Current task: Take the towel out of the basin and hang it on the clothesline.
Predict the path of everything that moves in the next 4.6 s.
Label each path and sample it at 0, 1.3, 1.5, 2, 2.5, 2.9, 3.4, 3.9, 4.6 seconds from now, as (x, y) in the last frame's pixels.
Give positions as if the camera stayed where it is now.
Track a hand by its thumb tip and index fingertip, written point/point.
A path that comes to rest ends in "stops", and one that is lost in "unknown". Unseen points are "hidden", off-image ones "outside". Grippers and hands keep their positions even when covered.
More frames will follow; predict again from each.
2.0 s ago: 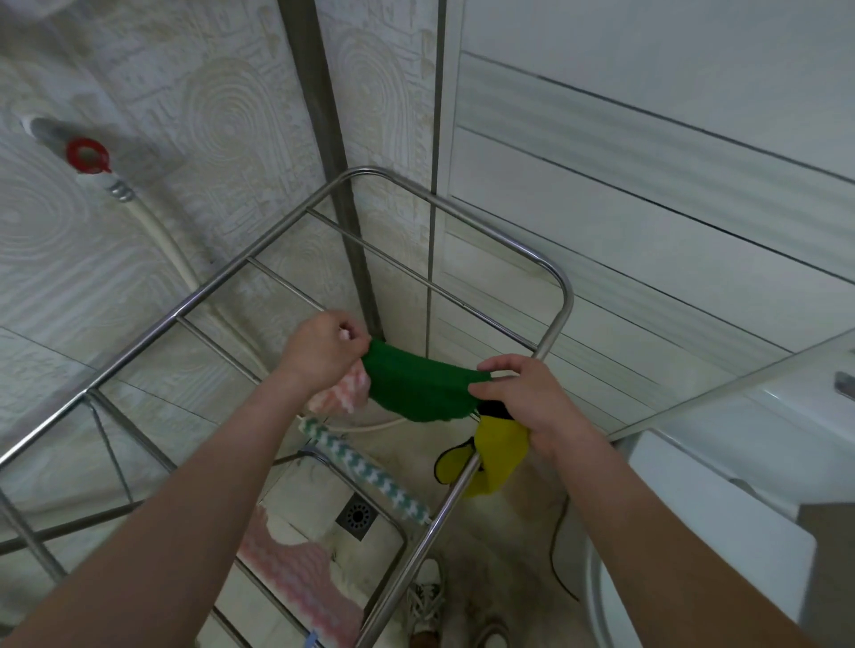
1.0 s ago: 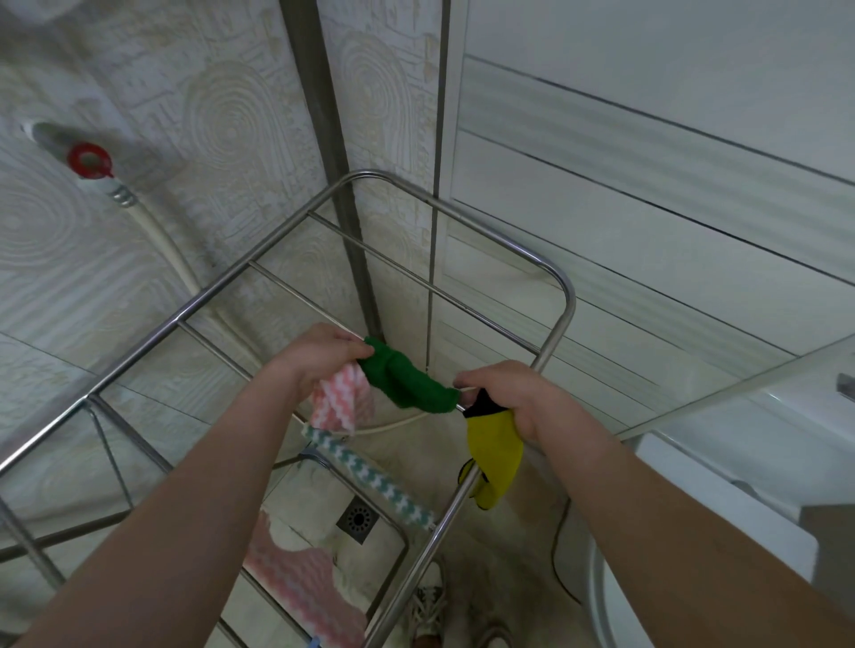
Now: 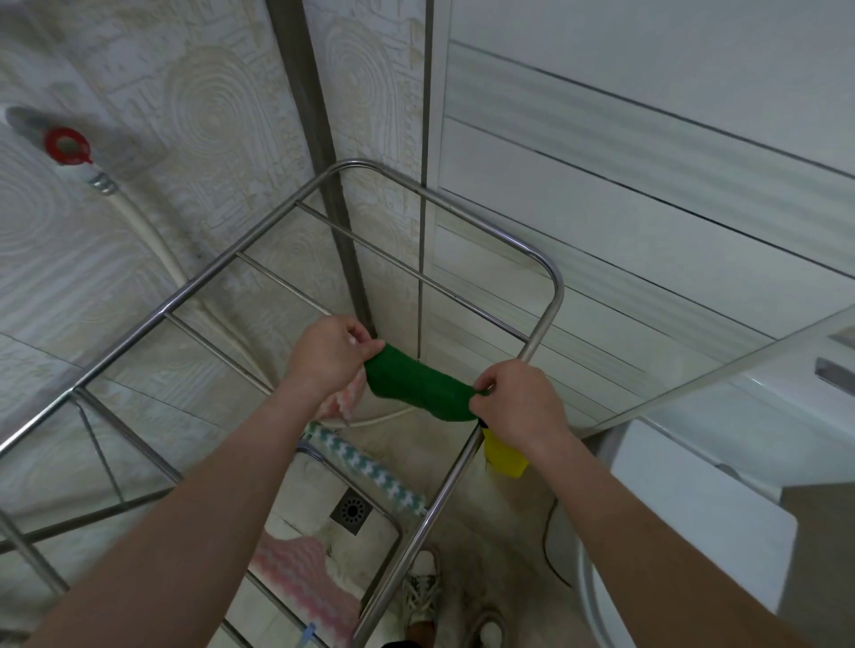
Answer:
yellow and black towel: (504, 452) (613, 482) (662, 459) (611, 255) (502, 213) (472, 239) (429, 307) (436, 302) (432, 299)
pink zigzag towel: (345, 397) (468, 506) (459, 416) (440, 232) (376, 208) (328, 242) hidden hidden (332, 284)
left hand: (384, 340)/(371, 346) (533, 427)/(547, 428) (547, 358)/(544, 344) (443, 92)/(452, 113) (378, 122)/(391, 109) (341, 190)/(369, 176) (316, 293)/(331, 297) (374, 289)/(361, 290) (337, 229)/(336, 233)
right hand: (476, 393)/(471, 392) (653, 427)/(652, 390) (781, 387)/(763, 363) (852, 47)/(851, 92) (586, 141)/(599, 159) (515, 231)/(529, 232) (453, 373)/(457, 372) (476, 355)/(465, 357) (527, 341)/(523, 324)

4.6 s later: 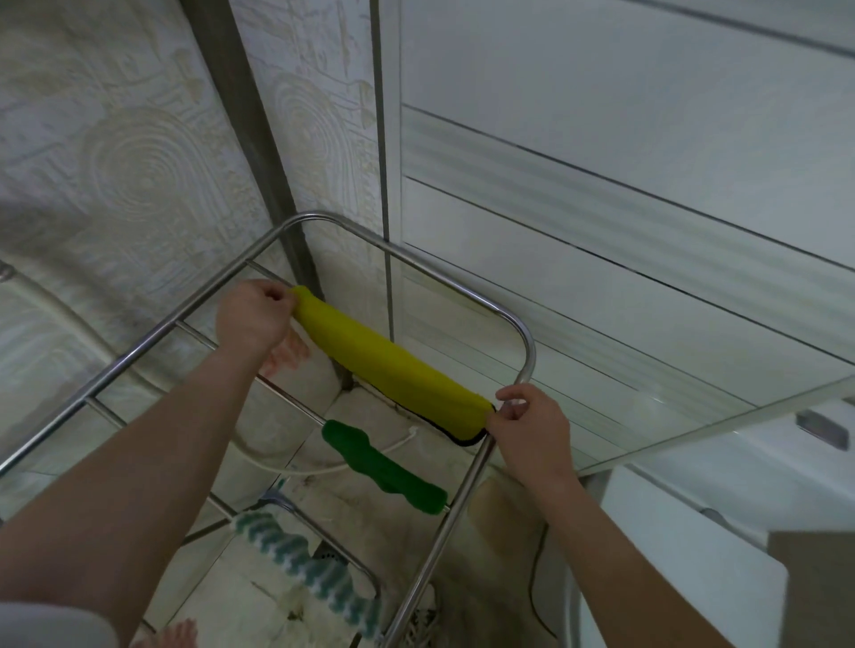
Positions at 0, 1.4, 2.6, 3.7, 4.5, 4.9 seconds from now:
yellow and black towel: (393, 369) (460, 366) (460, 383) (448, 376) (449, 400) (257, 443)
pink zigzag towel: (285, 351) hidden (376, 406) (355, 392) (364, 400) (353, 375)
left hand: (289, 293)/(288, 296) (434, 393)/(438, 392) (389, 343)/(391, 359) (381, 340)/(373, 342) (397, 349)/(384, 348) (363, 338)/(367, 317)
right hand: (496, 417)/(491, 397) (482, 360)/(479, 357) (473, 398)/(471, 384) (485, 387)/(494, 372) (480, 390)/(476, 381) (477, 378)/(467, 369)

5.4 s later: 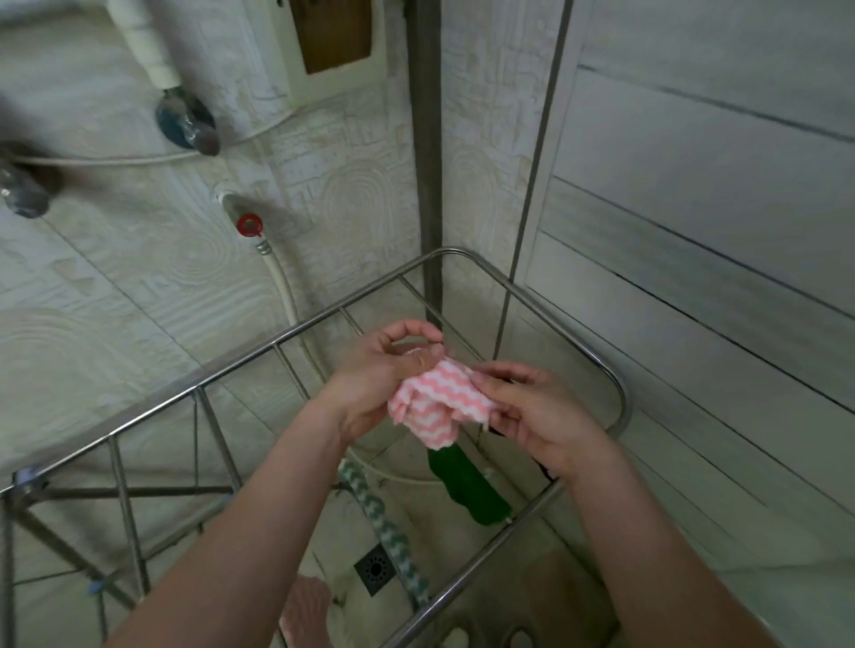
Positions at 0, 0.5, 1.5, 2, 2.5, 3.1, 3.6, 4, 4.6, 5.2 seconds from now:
pink zigzag towel: (438, 399) (428, 418) (306, 384) (325, 414) (305, 409) (308, 405) (305, 398) (291, 395) (305, 412) (305, 412)
left hand: (444, 356)/(446, 342) (396, 394)/(395, 398) (261, 393)/(266, 394) (243, 415)/(262, 398) (255, 409)/(255, 372) (309, 402)/(290, 365) (325, 422)/(309, 384) (313, 432)/(307, 407) outside outside
right hand: (468, 383)/(466, 373) (440, 359)/(444, 360) (338, 341)/(326, 349) (337, 350)/(343, 357) (306, 362)/(320, 344) (315, 432)/(337, 424) (351, 485)/(365, 502) (373, 501)/(380, 496) outside outside

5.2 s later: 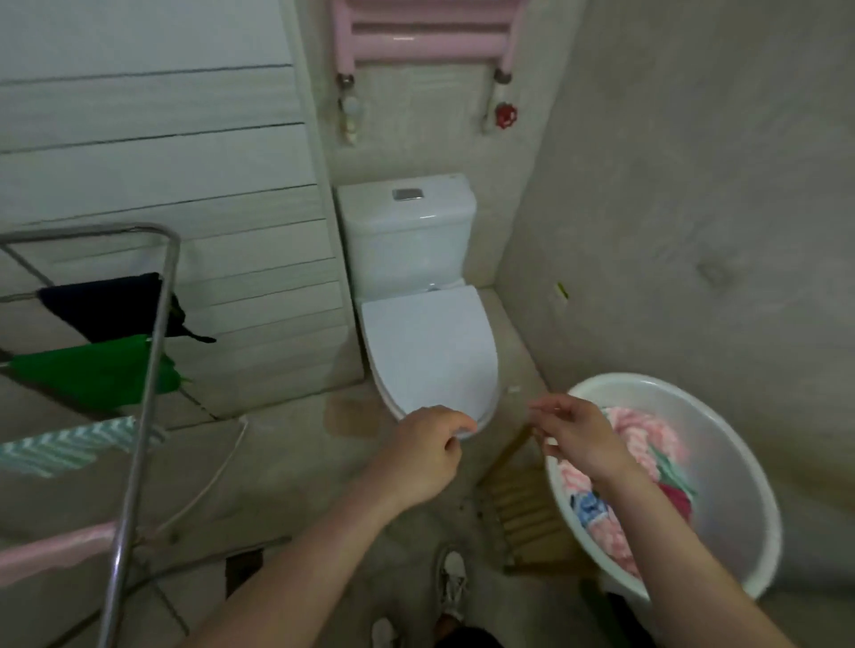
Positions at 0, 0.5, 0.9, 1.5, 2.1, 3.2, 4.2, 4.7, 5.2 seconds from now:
pink zigzag towel: hidden (614, 447) (617, 440) (622, 431) (669, 435) (502, 366) outside outside outside
green zigzag towel: hidden (637, 455) (632, 455) (637, 464) (671, 472) (558, 373) outside outside outside
pink zigzag towel: hidden (640, 440) (640, 440) (659, 440) (670, 440) (578, 377) hidden hidden hidden
left hand: (456, 433)/(478, 419) (592, 485)/(599, 480) (606, 447)/(600, 436) (611, 427)/(609, 425) (649, 416)/(674, 415) (487, 310)/(479, 295) outside outside outside
right hand: (533, 419)/(525, 411) (639, 489)/(645, 461) (635, 468)/(637, 439) (692, 440)/(690, 436) (672, 409)/(654, 396) (580, 338)/(568, 347) outside outside outside

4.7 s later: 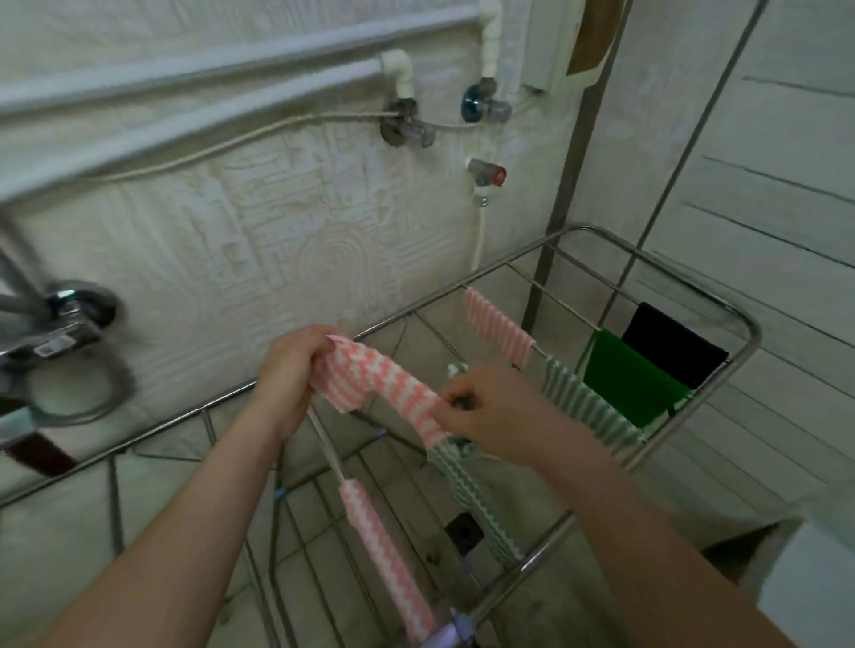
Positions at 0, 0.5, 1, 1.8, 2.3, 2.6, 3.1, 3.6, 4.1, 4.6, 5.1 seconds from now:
pink zigzag towel: (378, 382) (403, 365) (390, 383) (391, 371) (394, 384) (377, 334) stops
green zigzag towel: (458, 378) (455, 419) (443, 405) (423, 368) (421, 381) (439, 351) (429, 371) (416, 392) (437, 352) (421, 385) (443, 351)
pink zigzag towel: hidden hidden hidden hidden hidden (461, 361) (462, 382) (465, 388) (460, 388) (465, 364) (490, 345)
left hand: (331, 350)/(349, 338) (361, 337)/(366, 328) (368, 335)/(368, 316) (393, 375)/(364, 338) (394, 366)/(368, 332) (433, 347)/(438, 349) (414, 378)/(420, 354) (397, 373)/(414, 362) (449, 365)/(439, 356) (452, 313)/(443, 353) (419, 350)/(429, 341)
right hand: (426, 405)/(454, 432) (430, 373)/(446, 390) (433, 373)/(449, 381) (401, 381)/(417, 399) (416, 378)/(417, 395) (450, 338)/(440, 315) (443, 351)/(442, 343) (440, 333)/(458, 356) (450, 323)/(444, 351) (447, 332)/(444, 341) (458, 323)/(471, 328)

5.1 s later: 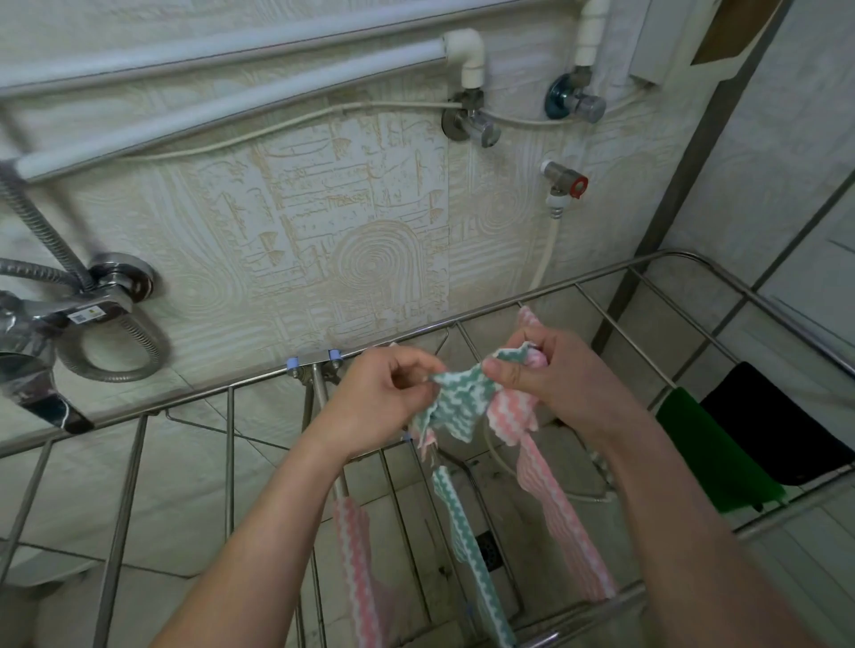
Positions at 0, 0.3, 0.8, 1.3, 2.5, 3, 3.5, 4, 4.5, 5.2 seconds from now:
green zigzag towel: (461, 397) (462, 391) (472, 368) (517, 361) (472, 352) stops
pink zigzag towel: (514, 408) (550, 386) (578, 371) (609, 363) (506, 382) (509, 374) (512, 363) (409, 429) (327, 499) (177, 615)
left hand: (437, 386)/(450, 379) (454, 347)/(465, 365) (474, 333)/(479, 339) (456, 323)/(466, 320) (497, 394)/(475, 359) (496, 402)/(478, 358) (489, 366)/(497, 359) (375, 408)/(385, 365) (314, 486)/(319, 447) (152, 607)/(155, 578)
right hand: (483, 370)/(499, 378) (502, 365)/(508, 367) (550, 342)/(539, 342) (589, 304)/(579, 315) (484, 365)/(491, 363) (493, 376)/(490, 375) (523, 335)/(511, 324) (428, 410)/(421, 382) (339, 498)/(340, 441) (272, 574)/(280, 593)

